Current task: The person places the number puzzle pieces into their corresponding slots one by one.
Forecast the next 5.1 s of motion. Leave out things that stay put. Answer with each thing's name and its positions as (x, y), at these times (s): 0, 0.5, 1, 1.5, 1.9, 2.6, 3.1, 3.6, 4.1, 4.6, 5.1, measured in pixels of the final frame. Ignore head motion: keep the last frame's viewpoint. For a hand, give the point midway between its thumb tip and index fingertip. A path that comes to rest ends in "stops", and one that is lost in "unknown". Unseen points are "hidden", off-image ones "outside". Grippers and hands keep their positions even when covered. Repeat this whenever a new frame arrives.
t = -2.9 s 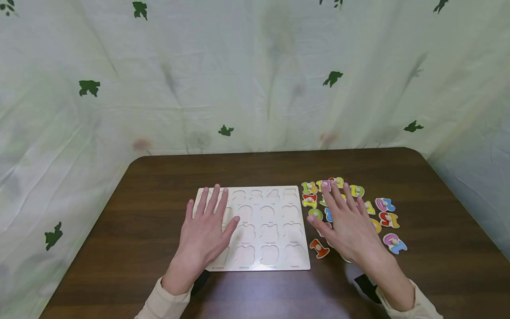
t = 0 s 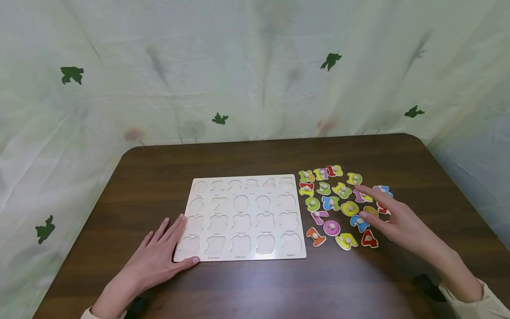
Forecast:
pink number 0 puzzle piece: (331, 228) (331, 228) (331, 228) (331, 229) (331, 229) (285, 206) (241, 188) (210, 186) (199, 186) stops
right hand: (350, 203) (344, 211) (327, 223) (322, 227) (323, 230) (279, 207) (235, 189) (203, 186) (193, 186) stops

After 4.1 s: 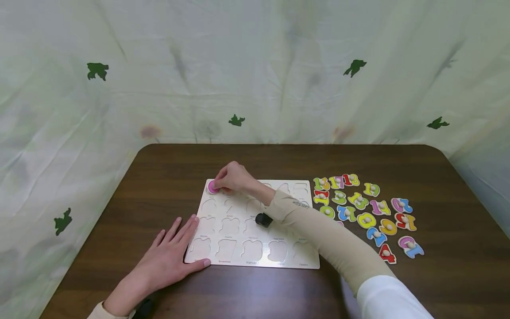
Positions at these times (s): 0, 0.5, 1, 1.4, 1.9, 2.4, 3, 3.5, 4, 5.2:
right hand: (207, 186) (205, 188) (205, 188) (205, 189) (205, 189) (206, 185) (210, 174) (236, 181) (281, 203) (320, 248)

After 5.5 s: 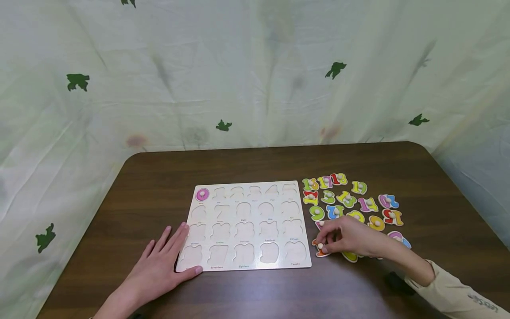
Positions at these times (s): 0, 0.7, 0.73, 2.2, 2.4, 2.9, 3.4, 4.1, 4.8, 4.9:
orange number 1 puzzle piece: (321, 248) (305, 225) (302, 223) (218, 193) stops
right hand: (312, 248) (295, 224) (294, 223) (209, 192) (209, 193) (210, 194) (213, 189) (238, 180) (291, 183) (300, 184)

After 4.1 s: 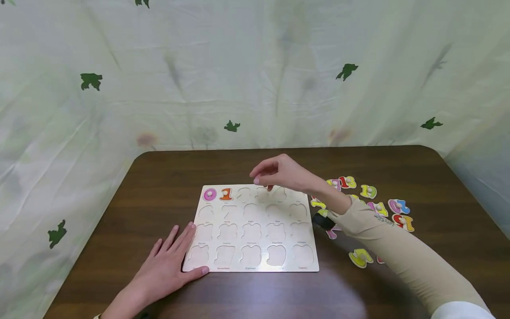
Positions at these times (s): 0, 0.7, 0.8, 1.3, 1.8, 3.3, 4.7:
blue number 2 puzzle piece: hidden (375, 238) (375, 238) (375, 238) (375, 238) (372, 234) (274, 195)
right hand: (246, 181) (300, 186) (309, 187) (352, 192) (371, 214) (363, 233) (268, 195)

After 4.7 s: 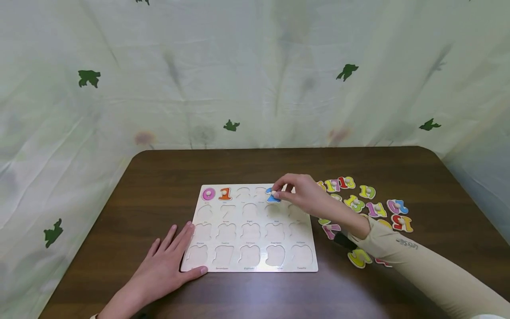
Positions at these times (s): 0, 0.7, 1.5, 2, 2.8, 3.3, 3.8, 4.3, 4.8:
blue number 2 puzzle piece: (273, 195) (242, 193) stops
right hand: (267, 195) (235, 191) (236, 191) (242, 184) (279, 188) (305, 187) (330, 188) (332, 198) (329, 199)

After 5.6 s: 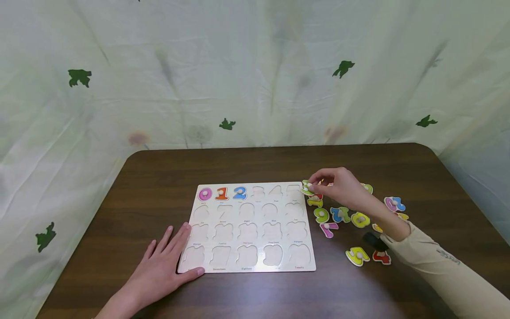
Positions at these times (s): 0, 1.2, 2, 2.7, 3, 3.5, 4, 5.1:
green number 3 puzzle piece: (308, 188) (257, 193) stops
red number 4 puzzle piece: (382, 257) (382, 257) (382, 257) (382, 257) (382, 257) (382, 257) (382, 255) (358, 224)
right hand: (302, 188) (250, 192) (252, 187) (286, 190) (311, 194) (353, 224) (374, 253) (349, 224)

